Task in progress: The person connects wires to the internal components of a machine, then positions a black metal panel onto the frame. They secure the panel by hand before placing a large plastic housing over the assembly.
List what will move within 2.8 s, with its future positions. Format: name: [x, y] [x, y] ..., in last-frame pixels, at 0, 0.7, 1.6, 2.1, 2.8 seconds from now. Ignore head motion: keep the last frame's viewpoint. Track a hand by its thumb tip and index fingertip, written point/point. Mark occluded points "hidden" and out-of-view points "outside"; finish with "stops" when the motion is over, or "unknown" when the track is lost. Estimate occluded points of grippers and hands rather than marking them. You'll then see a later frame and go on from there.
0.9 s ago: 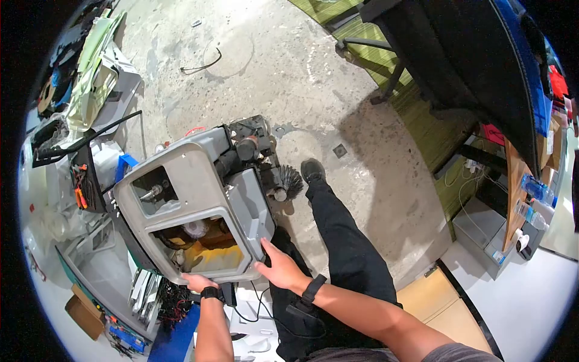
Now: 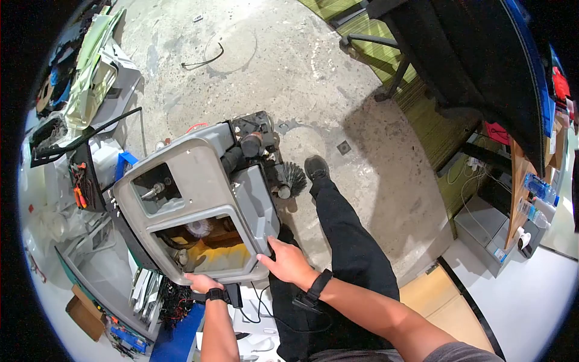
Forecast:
left hand: [184, 274]/[196, 280] [184, 274]/[195, 283] [183, 274]/[196, 278] [215, 285]/[217, 281] [227, 277]/[233, 279]
right hand: [263, 256]/[272, 238] [269, 250]/[273, 239] [303, 255]/[301, 252] [316, 197]/[314, 201] [265, 198]/[268, 200]

